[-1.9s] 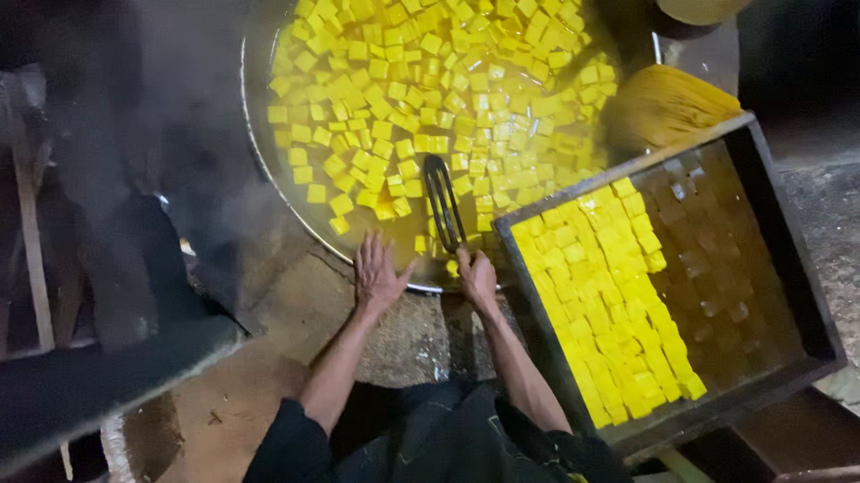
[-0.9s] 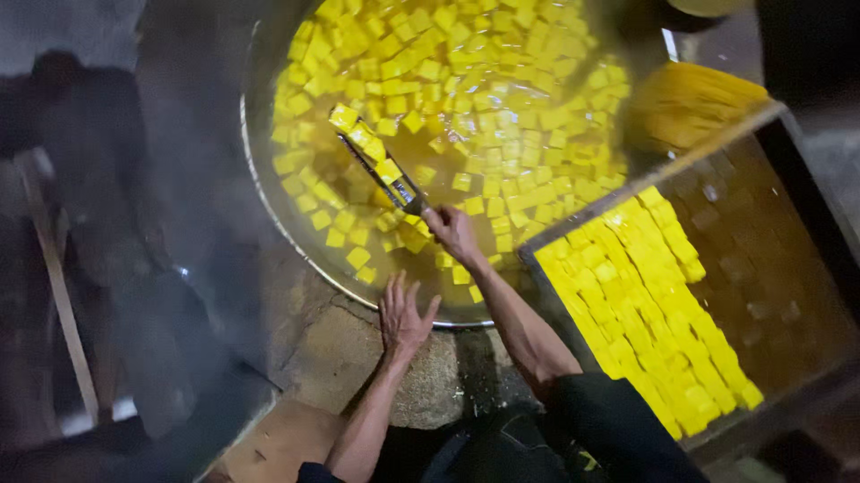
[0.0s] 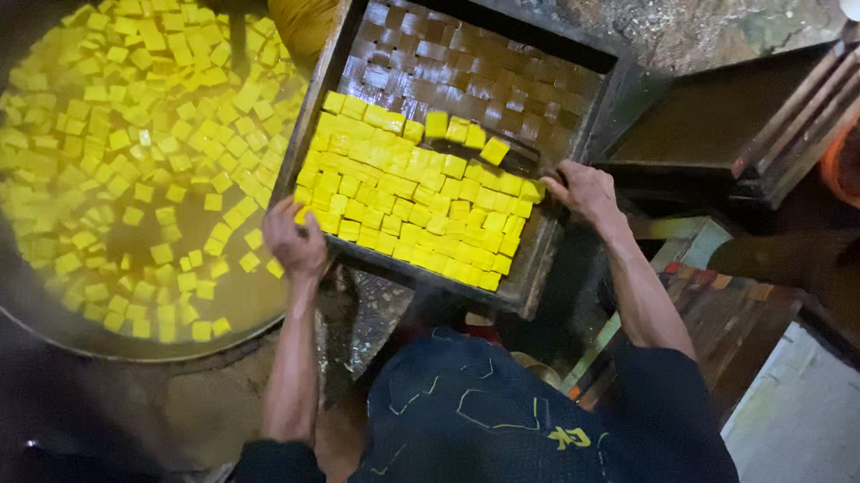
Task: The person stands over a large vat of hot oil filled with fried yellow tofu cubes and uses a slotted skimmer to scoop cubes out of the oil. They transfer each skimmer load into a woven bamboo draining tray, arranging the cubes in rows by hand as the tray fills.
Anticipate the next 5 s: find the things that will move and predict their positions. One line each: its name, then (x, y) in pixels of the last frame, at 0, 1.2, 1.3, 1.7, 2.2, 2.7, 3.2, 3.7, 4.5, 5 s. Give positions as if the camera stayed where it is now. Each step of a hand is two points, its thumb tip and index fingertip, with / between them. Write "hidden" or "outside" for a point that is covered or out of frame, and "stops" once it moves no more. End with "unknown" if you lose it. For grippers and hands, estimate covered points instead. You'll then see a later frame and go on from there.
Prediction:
slotted metal skimmer: (494, 153) (340, 164) (265, 204) (265, 237) (171, 223) (212, 222) (176, 201) (230, 150) (563, 169) (604, 198)
scoop of yellow tofu cubes: hidden hidden hidden hidden (144, 223) (206, 217) (166, 193) (206, 133) (521, 176) (520, 181)
left hand: (310, 214)/(299, 206) (307, 256)/(298, 250) (260, 284)/(245, 280) (277, 301)/(253, 301) (287, 308)/(270, 308) (286, 311)/(273, 310) (280, 317)/(266, 316) (267, 329)/(246, 332) (368, 223)/(361, 215) (505, 163)/(516, 145)
right hand: (544, 181)/(559, 174) (397, 218)/(402, 227) (341, 240)/(348, 247) (285, 246)/(309, 241) (205, 232)/(225, 222) (256, 246)/(274, 244) (205, 223)/(224, 222) (317, 204)/(325, 199) (607, 207)/(625, 200) (629, 261)/(641, 258)

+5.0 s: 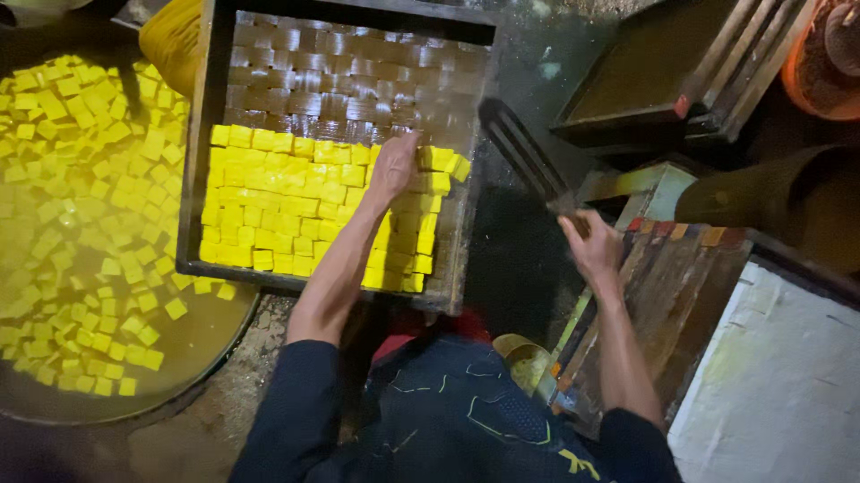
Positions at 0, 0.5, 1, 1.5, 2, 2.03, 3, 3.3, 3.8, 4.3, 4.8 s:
slotted metal skimmer: (527, 160) (571, 208) (525, 163) (172, 274) (190, 286) (181, 286) (162, 261) (139, 243) (91, 248) (169, 297) (46, 259)
scoop of yellow tofu cubes: hidden hidden hidden hidden hidden hidden (167, 260) (129, 239) (88, 247) (166, 297) (29, 254)
left hand: (418, 144)/(426, 123) (456, 161)/(468, 150) (366, 173)/(352, 158) (195, 334)/(160, 341) (224, 333)/(199, 339) (225, 333)/(201, 339) (232, 342)/(203, 346) (233, 346)/(206, 349) (226, 351)/(225, 347) (183, 371)/(135, 386) (165, 383)/(124, 398)
right hand: (563, 221)/(578, 215) (583, 269)/(585, 272) (545, 227)/(545, 230) (238, 277)/(260, 271) (208, 290)/(236, 278) (200, 290)/(226, 277) (198, 277)/(222, 270) (160, 256)/(184, 246) (153, 274)/(174, 269) (197, 306)/(222, 293) (126, 281)/(143, 267)

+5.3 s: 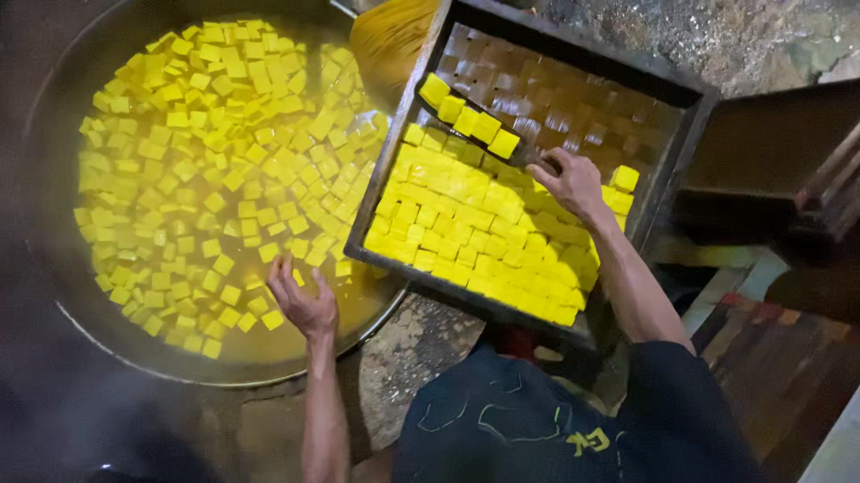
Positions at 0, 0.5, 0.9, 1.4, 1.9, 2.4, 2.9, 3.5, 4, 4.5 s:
slotted metal skimmer: (481, 131) (493, 138) (563, 115) (522, 109) (309, 245) (234, 224) (288, 231) (221, 192) (431, 153) (561, 155)
scoop of yellow tofu cubes: (468, 118) (453, 133) (466, 141) hidden hidden hidden hidden hidden hidden hidden
scoop of yellow tofu cubes: hidden hidden hidden hidden hidden (210, 218) (280, 225) (201, 178) (407, 137) (526, 156)
left hand: (315, 273)/(289, 256) (386, 163)/(377, 137) (463, 122)/(455, 91) (409, 226)/(391, 206) (319, 324)/(285, 321) (335, 331)/(311, 328) (333, 338)/(311, 334) (328, 345)/(309, 340) (314, 339)/(293, 332) (411, 240)/(401, 227)
right hand: (529, 171)/(542, 162) (529, 176)/(544, 172) (584, 180)/(598, 179) (537, 203)/(536, 212) (342, 263)/(366, 262) (256, 235)/(281, 229) (322, 256)/(340, 259) (257, 227)/(274, 234) (492, 203)/(498, 196) (604, 196)/(616, 189)

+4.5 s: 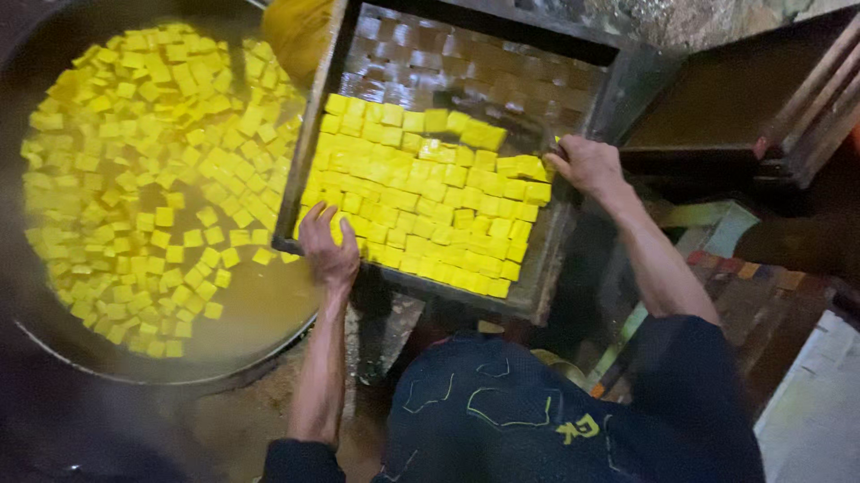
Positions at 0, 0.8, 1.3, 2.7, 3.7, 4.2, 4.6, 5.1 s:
slotted metal skimmer: (500, 123) (535, 97) (241, 235) (564, 141) (615, 135) (593, 126) (366, 148) (294, 266)
left hand: (346, 224)/(333, 212) (474, 192)/(468, 171) (277, 298)/(247, 300) (286, 260)/(273, 254) (506, 111)/(505, 95) (485, 224)/(494, 188) (282, 294)/(252, 291) (295, 307)/(278, 308)
right hand: (546, 162)/(559, 153) (563, 178)/(562, 177) (282, 253)/(303, 260) (615, 183)/(634, 175) (661, 193)/(681, 184) (638, 178)/(659, 172) (439, 220)/(436, 215) (330, 268)/(348, 250)

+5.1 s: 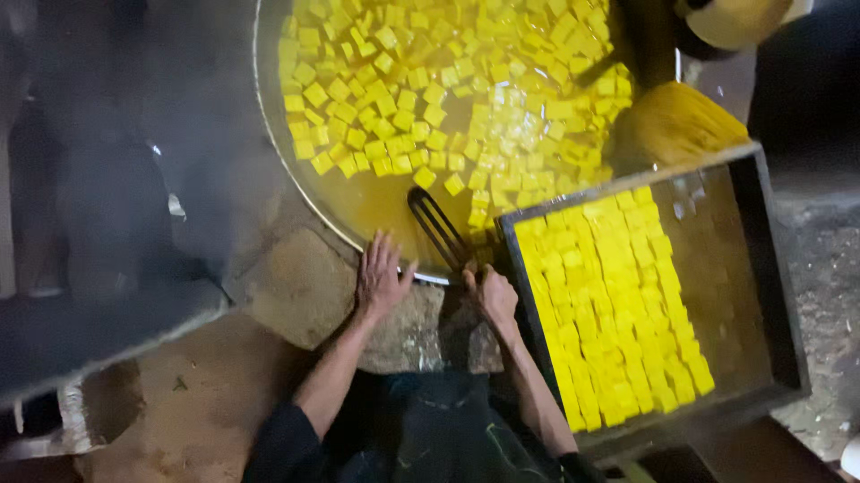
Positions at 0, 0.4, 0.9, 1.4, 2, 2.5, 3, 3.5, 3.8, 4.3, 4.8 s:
slotted metal skimmer: (441, 232) (394, 158) (417, 150) (448, 178) (441, 151) (461, 164) (557, 131) (670, 259) (674, 255) (660, 294) (536, 165)
scoop of yellow tofu cubes: hidden (380, 130) (405, 141) (442, 165) (444, 151) (469, 148) (562, 115) (670, 243) (648, 235) (641, 252) hidden
left hand: (416, 262)/(400, 243) (417, 278)/(400, 254) (416, 280)/(404, 259) (413, 283)/(403, 266) (406, 283)/(397, 266) (398, 282)/(390, 266) (380, 274)/(373, 257) (498, 207)/(505, 192) (605, 202)/(615, 191) (622, 213)/(643, 207) (395, 240)/(385, 218)
right hand: (465, 269)/(483, 270) (411, 197)/(424, 202) (426, 200)/(437, 208) (450, 210)/(462, 219) (444, 208)/(441, 223) (454, 192)/(460, 206) (537, 222)/(534, 220) (679, 315)/(688, 317) (667, 314)/(681, 321) (652, 346)/(665, 353) (532, 258)/(524, 257)

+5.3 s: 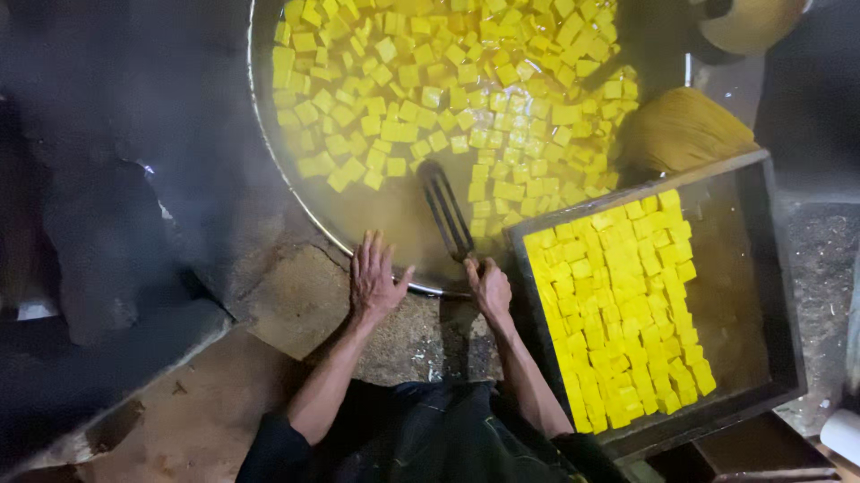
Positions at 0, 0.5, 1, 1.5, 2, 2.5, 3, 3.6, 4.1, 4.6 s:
slotted metal skimmer: (447, 215) (412, 155) (454, 184) (462, 155) (569, 161) (698, 326) (725, 363) (716, 403) (714, 414) (596, 255)
scoop of yellow tofu cubes: hidden (412, 119) (457, 195) (466, 145) (568, 151) (701, 324) (674, 333) hidden hidden hidden
left hand: (411, 268)/(390, 243) (411, 279)/(394, 255) (409, 277)/(393, 256) (397, 281)/(382, 260) (361, 268)/(350, 255) (477, 273)/(479, 256) (649, 298)/(669, 284) (605, 323)/(623, 309) (431, 262)/(429, 248) (405, 267)/(392, 247)
right hand: (465, 258)/(478, 267) (406, 182)/(411, 192) (458, 245)/(462, 253) (450, 191)/(453, 199) (549, 256)/(547, 251) (690, 386)/(696, 386) (709, 423)/(722, 429) (704, 464)/(716, 472) (695, 459)/(708, 472) (587, 334)/(581, 328)

